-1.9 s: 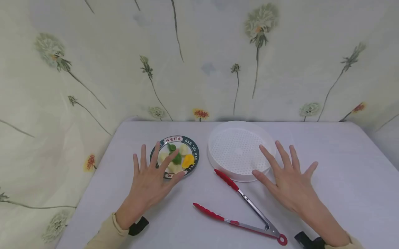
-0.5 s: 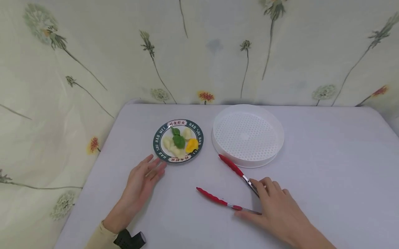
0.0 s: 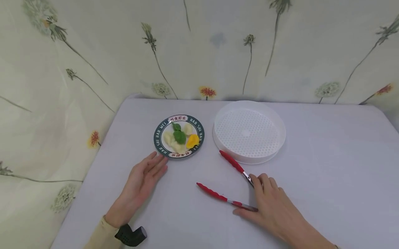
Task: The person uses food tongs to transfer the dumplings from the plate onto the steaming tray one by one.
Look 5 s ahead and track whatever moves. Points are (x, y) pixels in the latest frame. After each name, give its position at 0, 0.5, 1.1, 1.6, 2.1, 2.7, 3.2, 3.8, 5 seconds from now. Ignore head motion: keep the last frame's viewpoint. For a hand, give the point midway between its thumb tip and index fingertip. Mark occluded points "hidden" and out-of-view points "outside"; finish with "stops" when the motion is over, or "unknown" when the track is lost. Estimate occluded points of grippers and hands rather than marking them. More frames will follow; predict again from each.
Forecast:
red-tipped metal tongs: (244, 192) (239, 185) (221, 162) (217, 156) (214, 155) (214, 154) (214, 154) (215, 154) (244, 138)
yellow dumpling: (193, 141) (193, 141) (193, 141) (193, 141) (193, 141) (193, 141) (193, 140) (192, 140) (219, 118)
right hand: (248, 192) (241, 184) (227, 168) (224, 163) (222, 161) (223, 160) (223, 160) (224, 161) (252, 147)

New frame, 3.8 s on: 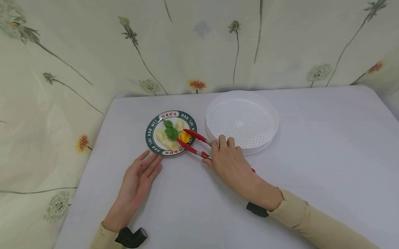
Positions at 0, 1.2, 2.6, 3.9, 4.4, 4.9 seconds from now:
red-tipped metal tongs: (208, 149) (236, 130) (238, 132) (203, 154) (199, 155) (194, 153)
yellow dumpling: (185, 136) (210, 112) (218, 125) stops
right hand: (218, 155) (245, 139) (248, 139) (212, 160) (209, 160) (204, 157)

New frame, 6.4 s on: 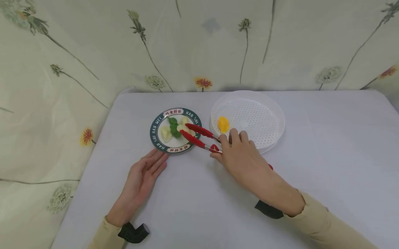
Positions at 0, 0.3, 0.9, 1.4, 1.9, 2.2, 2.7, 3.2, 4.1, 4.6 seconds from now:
red-tipped metal tongs: (217, 145) (227, 139) (238, 131) (248, 125) (251, 124) (251, 125) (251, 124) (245, 126) (207, 141) (201, 141)
white dumpling: (185, 129) (195, 123) (208, 115) (221, 107) (227, 109) stops
right hand: (226, 151) (236, 147) (246, 139) (256, 133) (260, 132) (260, 132) (259, 131) (254, 133) (217, 148) (210, 146)

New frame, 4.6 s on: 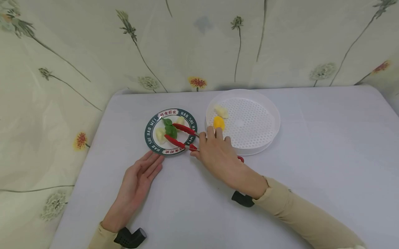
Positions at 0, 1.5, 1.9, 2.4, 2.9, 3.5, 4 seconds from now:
red-tipped metal tongs: (196, 142) (194, 142) (196, 141) (205, 135) (217, 131) (233, 126) (243, 125)
green dumpling: (171, 131) (171, 132) (171, 130) (178, 122) (190, 116) (205, 109) (216, 107)
right hand: (206, 147) (204, 146) (207, 146) (215, 142) (228, 137) (243, 133) (251, 132)

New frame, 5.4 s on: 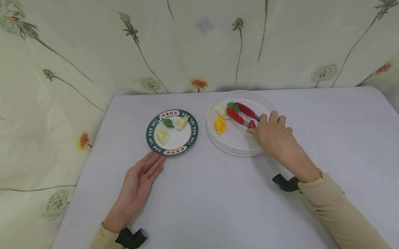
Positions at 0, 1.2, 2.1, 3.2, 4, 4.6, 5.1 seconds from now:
red-tipped metal tongs: (254, 122) (250, 121) (210, 131) (200, 131) (201, 132) (208, 130) (224, 127)
white dumpling: (181, 123) (181, 123) (181, 123) (181, 123) (181, 125) (185, 120) (198, 115)
right hand: (263, 129) (259, 129) (222, 138) (211, 137) (212, 136) (219, 135) (234, 133)

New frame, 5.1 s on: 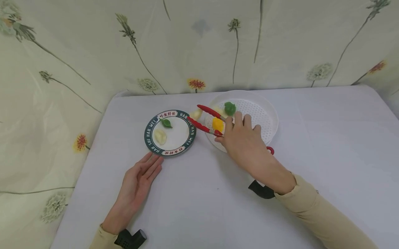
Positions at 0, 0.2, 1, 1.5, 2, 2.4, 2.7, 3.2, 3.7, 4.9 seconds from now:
red-tipped metal tongs: (221, 127) (231, 126) (255, 132) (256, 133) (248, 129) (230, 130) (217, 132) (193, 140) (185, 140) (186, 141)
white dumpling: (195, 115) (206, 113) (228, 118) stops
right hand: (232, 133) (242, 132) (264, 140) (265, 141) (256, 137) (240, 138) (227, 140) (205, 146) (196, 144) (196, 144)

